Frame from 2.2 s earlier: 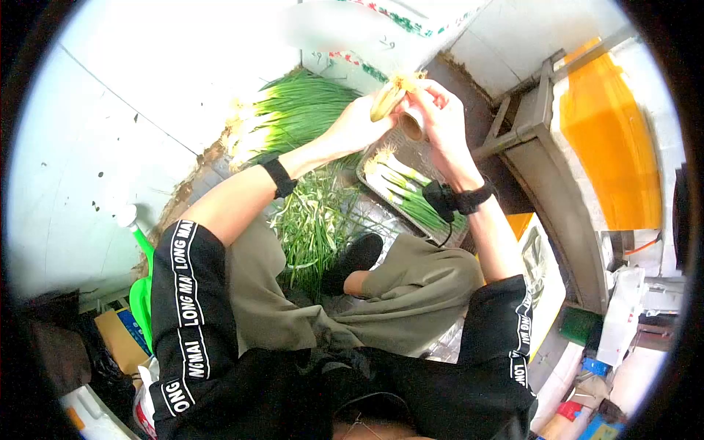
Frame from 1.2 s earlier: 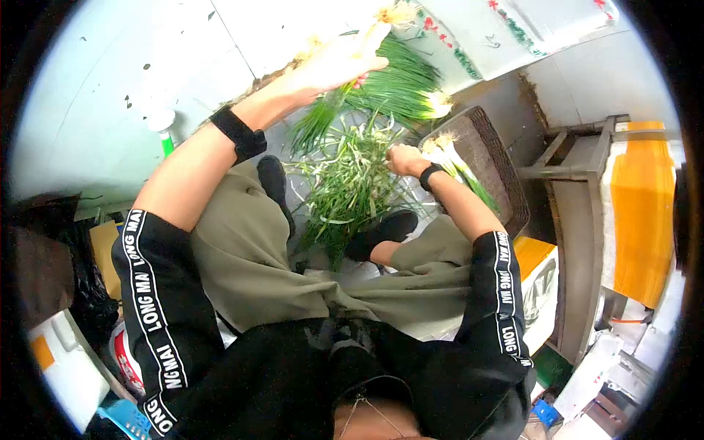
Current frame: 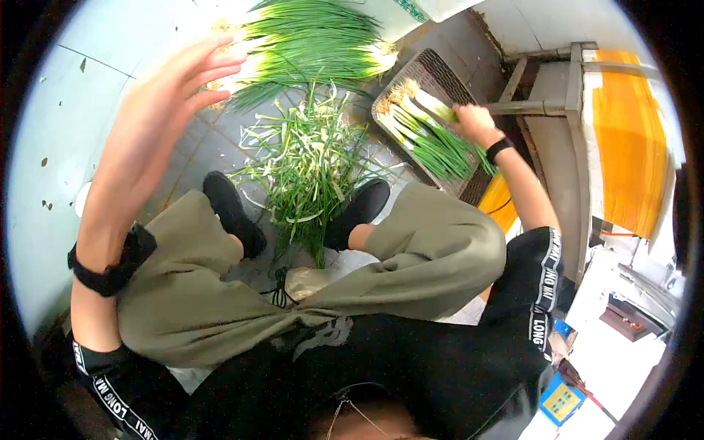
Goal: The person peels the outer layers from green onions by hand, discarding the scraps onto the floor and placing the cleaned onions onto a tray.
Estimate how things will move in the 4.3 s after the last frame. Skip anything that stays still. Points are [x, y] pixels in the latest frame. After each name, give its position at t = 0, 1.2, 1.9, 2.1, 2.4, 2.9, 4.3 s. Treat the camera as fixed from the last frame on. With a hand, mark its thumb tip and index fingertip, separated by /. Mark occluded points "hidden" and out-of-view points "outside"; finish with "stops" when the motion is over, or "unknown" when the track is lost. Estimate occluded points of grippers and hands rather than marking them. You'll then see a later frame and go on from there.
bunch of green onions: hidden hidden [262, 13] [256, 11] outside [359, 88] [341, 46]
left hand: [196, 41]/[236, 33] [131, 24]/[155, 21] [129, 42]/[152, 29] [137, 27]/[156, 19] [213, 10]/outside [377, 49]/[372, 20] [348, 18]/outside
right hand: [452, 122]/[460, 112] [250, 57]/[247, 52] [248, 31]/[247, 23] outside outside [375, 1]/[390, 11] [390, 18]/[402, 0]

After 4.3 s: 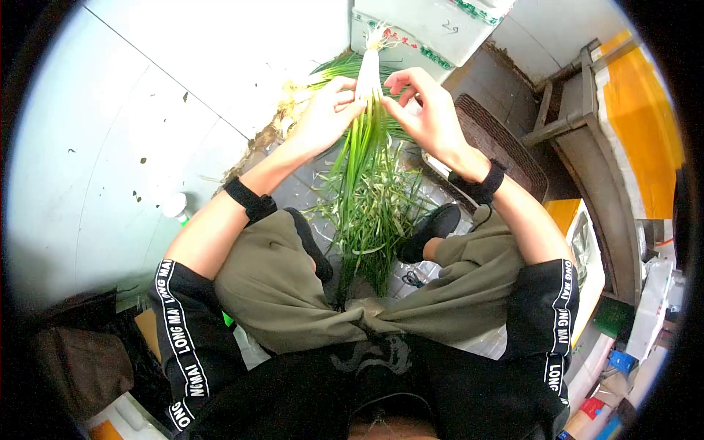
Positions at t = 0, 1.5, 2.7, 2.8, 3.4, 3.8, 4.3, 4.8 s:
bunch of green onions: [364, 119] [374, 129] [376, 139] [377, 141] [375, 146] [375, 146] [365, 144] [372, 150]
left hand: [366, 99]/[362, 83] [379, 110]/[378, 107] [384, 124]/[377, 119] [383, 122]/[376, 117] [383, 130]/[376, 121] [383, 127]/[375, 120] [370, 120]/[362, 119] [378, 132]/[371, 125]
right hand: [386, 97]/[391, 82] [402, 80]/[405, 71] [406, 73]/[409, 69] [411, 69]/[414, 64] [408, 103]/[406, 88] [415, 82]/[420, 79] [413, 97]/[408, 78] [410, 104]/[410, 99]

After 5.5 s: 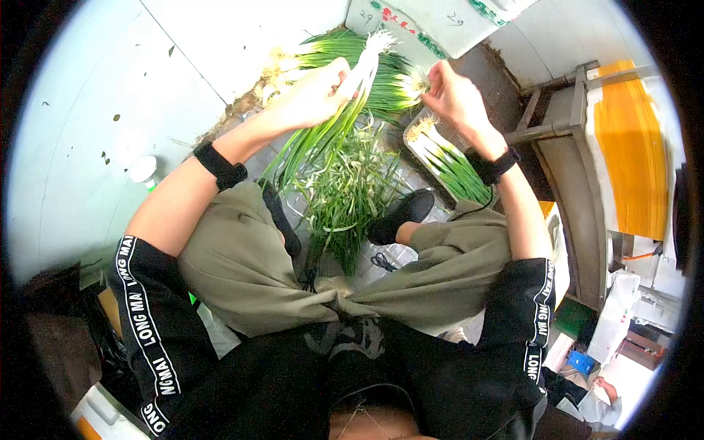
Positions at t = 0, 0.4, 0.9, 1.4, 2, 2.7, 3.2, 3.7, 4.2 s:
bunch of green onions: [344, 110] [348, 97] [355, 90] [356, 91] [363, 96] [361, 103] stops
left hand: [355, 86]/[348, 83] [357, 80]/[348, 82] [357, 85]/[352, 80] [357, 76]/[354, 69] [368, 75]/[363, 71] [374, 90]/[365, 73] [377, 106]/[373, 80] [378, 107]/[369, 80] [372, 110]/[369, 81]
right hand: [425, 90]/[434, 77] [403, 145]/[401, 141] [406, 148]/[405, 143] [401, 106]/[401, 102] [381, 99]/[387, 94] [386, 99]/[393, 94] [395, 87]/[397, 80] [430, 58]/[430, 55] [397, 77]/[402, 70]

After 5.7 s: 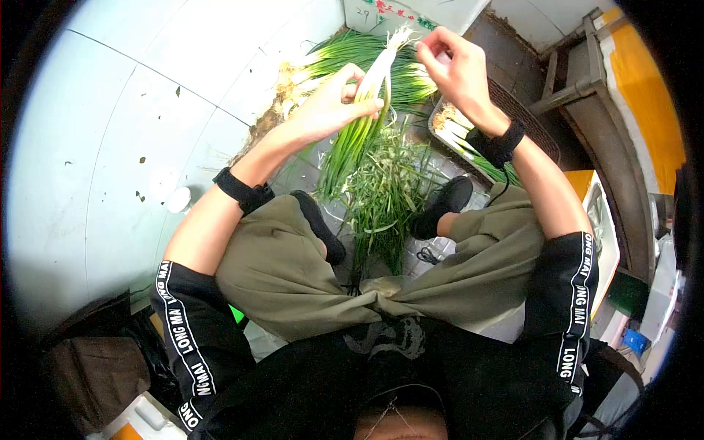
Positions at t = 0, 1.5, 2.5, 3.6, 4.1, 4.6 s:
bunch of green onions: [366, 108] [349, 96] [353, 102] [338, 94] [356, 104] [357, 105]
left hand: [381, 101]/[373, 89] [363, 82]/[355, 66] [369, 89]/[360, 76] [355, 68]/[340, 55] [371, 100]/[365, 74] [374, 107]/[368, 83]
right hand: [418, 44]/[424, 45] [402, 127]/[395, 118] [381, 118]/[377, 109] [371, 96]/[371, 89] [379, 80]/[381, 75] [454, 23]/[455, 20]

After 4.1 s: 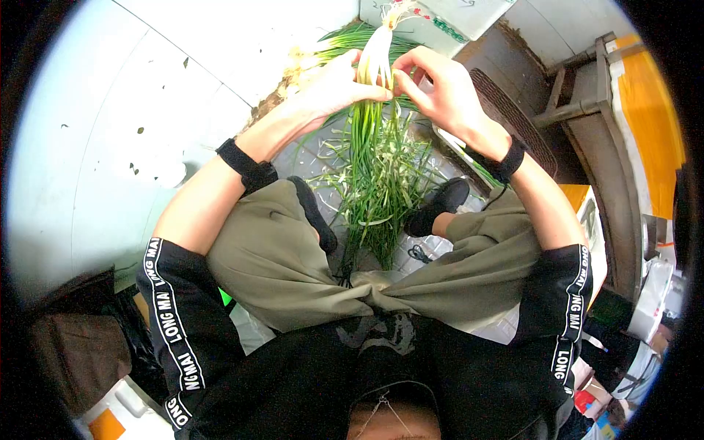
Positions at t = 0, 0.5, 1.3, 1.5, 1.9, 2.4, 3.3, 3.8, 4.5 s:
left hand: [387, 90]/[383, 64] [390, 98]/[385, 74] [386, 67]/[390, 52] [377, 60]/[380, 50] [381, 62]/[381, 51] [384, 68]/[381, 52] [373, 64]/[381, 61] [368, 62]/[382, 65] [391, 79]/[393, 78]
right hand: [400, 72]/[401, 67] [478, 27]/[478, 25] [385, 97]/[392, 95] [389, 94]/[392, 88] [388, 90]/[399, 75] [396, 83]/[402, 81] [421, 115]/[426, 113] [406, 87]/[416, 77] [408, 61]/[410, 57]

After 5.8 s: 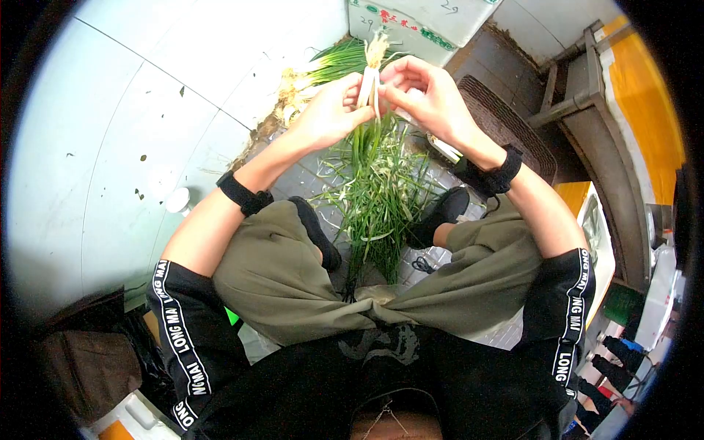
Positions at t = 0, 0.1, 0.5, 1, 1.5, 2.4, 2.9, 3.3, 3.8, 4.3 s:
bunch of green onions: [367, 115] [369, 116] [370, 120] [369, 129] [363, 124] [360, 126] [342, 116] [343, 118] [343, 118] [354, 123]
left hand: [375, 108]/[383, 86] [376, 108]/[386, 86] [382, 112]/[395, 93] [390, 123]/[393, 105] [387, 114]/[388, 112] [377, 113]/[382, 116] [361, 99]/[364, 100] [357, 97]/[358, 90] [369, 104]/[361, 95] [375, 107]/[372, 104]
right hand: [383, 85]/[381, 79] [385, 86]/[383, 77] [387, 86]/[393, 76] [392, 88]/[398, 83] [401, 71]/[401, 63] [404, 77]/[408, 70] [410, 123]/[413, 120] [412, 123]/[412, 114] [370, 93]/[382, 78] [380, 92]/[381, 78]

